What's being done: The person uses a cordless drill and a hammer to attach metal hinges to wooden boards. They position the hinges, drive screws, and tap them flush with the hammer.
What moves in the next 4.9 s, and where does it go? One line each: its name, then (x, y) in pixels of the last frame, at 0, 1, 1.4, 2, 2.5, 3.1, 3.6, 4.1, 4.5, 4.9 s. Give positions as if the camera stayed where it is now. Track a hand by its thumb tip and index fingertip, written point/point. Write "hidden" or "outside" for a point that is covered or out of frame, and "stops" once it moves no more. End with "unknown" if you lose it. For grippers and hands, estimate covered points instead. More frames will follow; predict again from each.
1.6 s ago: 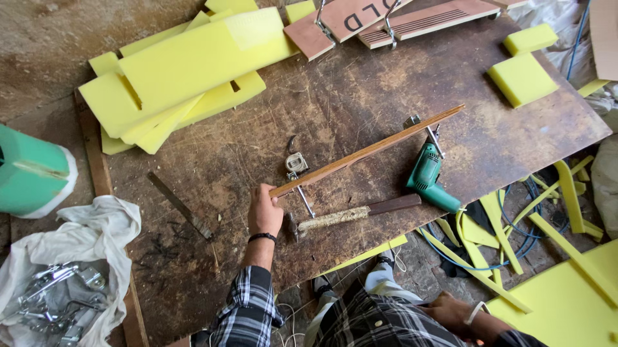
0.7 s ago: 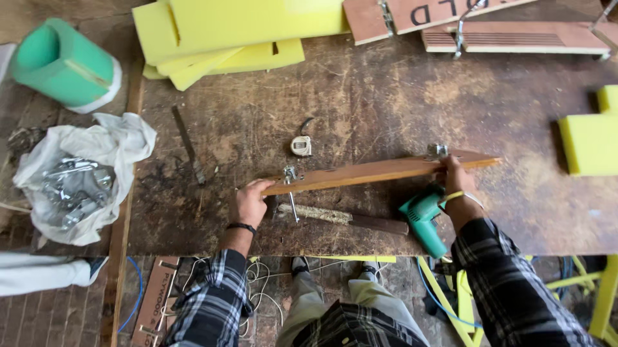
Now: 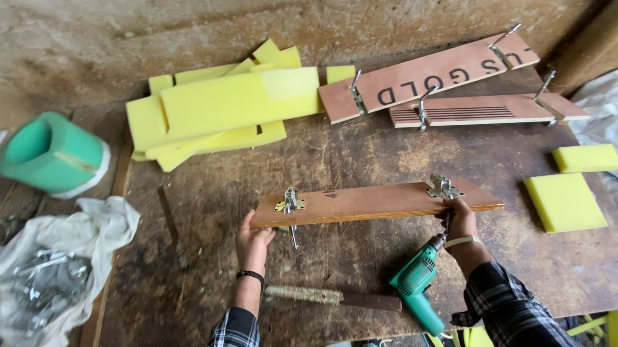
plywood board with two hinges fitted: (375, 203) (442, 147) stops
left hand: (268, 229)/(254, 212) (319, 256)/(323, 248) outside/(295, 337) outside outside outside outside outside outside outside
right hand: (449, 197)/(445, 203) (403, 244)/(401, 235) (360, 284)/(354, 273) outside outside outside outside outside outside outside

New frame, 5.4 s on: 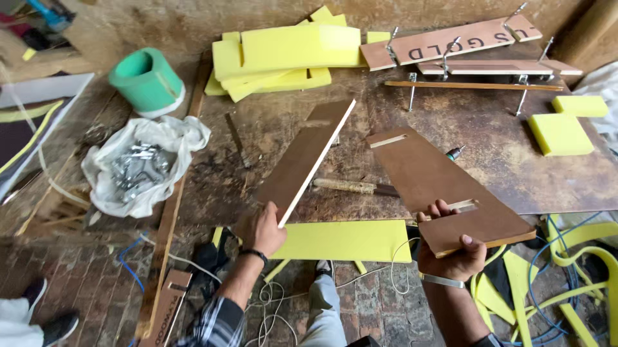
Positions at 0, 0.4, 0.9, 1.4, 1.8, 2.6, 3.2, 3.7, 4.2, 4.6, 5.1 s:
plain slotted plywood board: (304, 159) (322, 111) (333, 100) stops
slotted plywood board with black print on one side: (439, 188) (368, 152) (361, 148) (346, 157) (340, 157) (335, 211) (333, 221) (334, 221) (337, 221) (336, 216) (325, 194)
green electric drill: (453, 154) (453, 154) (453, 154) (439, 173) (489, 162) (490, 170) stops
hammer with worn wooden handle: (355, 187) (355, 187) (355, 187) (355, 187) (355, 187) (375, 149) (382, 147) stops
left hand: (277, 226)/(274, 213) (290, 138)/(293, 129) (350, 180)/(337, 147) (345, 185)/(350, 163) (329, 173)/(336, 163) (315, 236)/(327, 223) (325, 251)/(334, 236) (324, 252)/(335, 239) (323, 252)/(335, 239) (323, 246)/(335, 232) (322, 220)/(335, 207)
right hand: (464, 235)/(455, 207) (319, 235)/(326, 219) (292, 243)/(295, 230) (410, 201)/(409, 190) (440, 183)/(441, 166) (407, 160)/(409, 147) (394, 197)/(397, 190) (387, 195)/(393, 195) (412, 229)/(405, 229) (372, 164)/(379, 166) (363, 214)/(359, 217)

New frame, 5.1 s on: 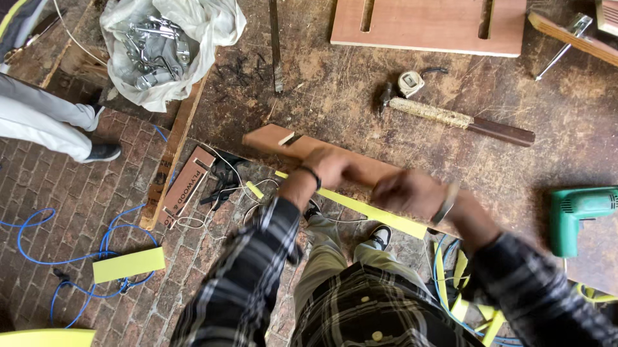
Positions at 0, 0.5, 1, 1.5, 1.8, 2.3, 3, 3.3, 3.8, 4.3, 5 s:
slotted plywood board with black print on one side: (348, 170) (380, 155) (364, 185) (358, 187) stops
chrome hinge with bent rod: hidden hidden hidden hidden hidden hidden (138, 59) (141, 33) (358, 67) (352, 39) (350, 137)
chrome hinge with bent rod: hidden hidden hidden hidden hidden hidden hidden (145, 26) (356, 65) (341, 62) (316, 52)
chrome hinge with bent rod: hidden hidden hidden hidden hidden hidden hidden (130, 16) (343, 60) (343, 74) (343, 74)
left hand: (340, 181)/(361, 171) (357, 144)/(374, 138) (341, 206)/(353, 190) (316, 188)/(317, 173) (227, 112)/(221, 107) (199, 69)/(166, 74) (158, 64)/(133, 66) (156, 41)/(129, 30) (341, 76)/(348, 50) (345, 41)/(349, 18) (342, 140)/(350, 121)
right hand: (383, 202)/(377, 201) (324, 228)/(316, 210) (367, 214)/(362, 204) (350, 185)/(347, 171) (302, 159)/(302, 146) (271, 155)/(275, 149) (236, 136)/(242, 131) (250, 137)/(256, 131) (308, 158)/(314, 156) (331, 172)/(334, 170) (385, 165)/(385, 171)

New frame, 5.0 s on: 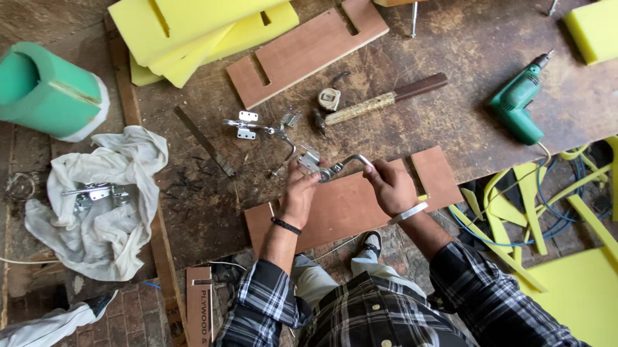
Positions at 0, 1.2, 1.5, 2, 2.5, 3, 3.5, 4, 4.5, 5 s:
small white tape measure: (329, 98) (329, 98) (329, 98) (329, 98) (329, 98) (329, 98) (326, 98) (377, 116) (417, 200) (439, 232)
chrome hinge with bent rod: (321, 168) (418, 184) (411, 188) (405, 193) (407, 192) (409, 188) (406, 183) (420, 184) stops
left hand: (317, 175)/(311, 156) (388, 175)/(407, 176) (389, 181)/(404, 181) (387, 189)/(404, 186) (390, 189)/(406, 185) (379, 176)/(401, 164) (331, 108)/(310, 92) (374, 142)/(380, 111) (396, 196)/(395, 201) (405, 224)/(401, 219)
right hand: (365, 168)/(368, 173) (433, 194)/(449, 190) (430, 207)/(437, 198) (426, 209)/(444, 198) (416, 199)/(421, 193) (419, 200)/(425, 192) (395, 187)/(398, 179) (400, 162)/(392, 159) (413, 220)/(409, 194) (410, 234)/(409, 217)

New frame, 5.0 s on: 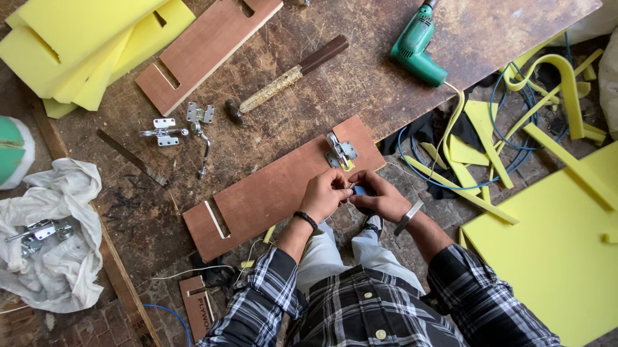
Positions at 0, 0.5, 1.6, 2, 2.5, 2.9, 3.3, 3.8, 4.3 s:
small white tape measure: (359, 191) (393, 203) (383, 200) (383, 199) (383, 201) (375, 213) (362, 212) (361, 211) (370, 220)
left hand: (350, 191)/(345, 187) (334, 173)/(335, 166) (340, 166)/(326, 132) (342, 165)/(326, 133) (342, 165)/(327, 133) (339, 160)/(327, 133) (340, 161)/(327, 133) (340, 161)/(328, 133) (319, 155)/(311, 135)
right hand: (353, 199)/(351, 183) (379, 205)/(378, 198) (371, 188)/(365, 198) (371, 188)/(365, 200) (372, 189)/(365, 199) (363, 200)/(357, 211) (353, 199)/(346, 210) (352, 199)/(346, 210) (363, 204)/(352, 210)

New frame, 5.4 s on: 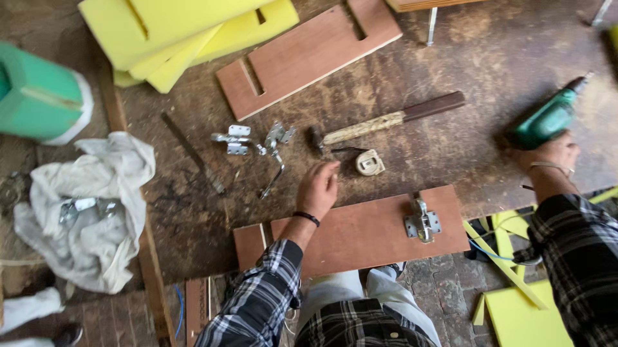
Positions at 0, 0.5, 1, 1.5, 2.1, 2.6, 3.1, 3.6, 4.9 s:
green electric drill: (546, 122) (510, 176) (351, 235) (325, 246) (403, 262) (476, 290) (500, 292) (500, 299) (512, 288)
handful of black screws: (188, 214) (188, 214) (184, 201) (186, 194) (336, 170) (402, 155) stops
left hand: (333, 175)/(335, 164) (216, 207)/(188, 187) (214, 196)/(211, 184) (207, 194)/(206, 185) (348, 169)/(344, 162) (399, 154)/(399, 148) (402, 203)/(409, 199) (402, 213)/(413, 215) (408, 214)/(421, 195)
right hand: (502, 147)/(570, 131) (492, 200)/(516, 188) (388, 275)/(388, 252) (368, 275)/(368, 259) (410, 296)/(414, 282) (455, 318)/(456, 304) (478, 321)/(472, 297) (492, 336)/(484, 312) (509, 319)/(515, 323)

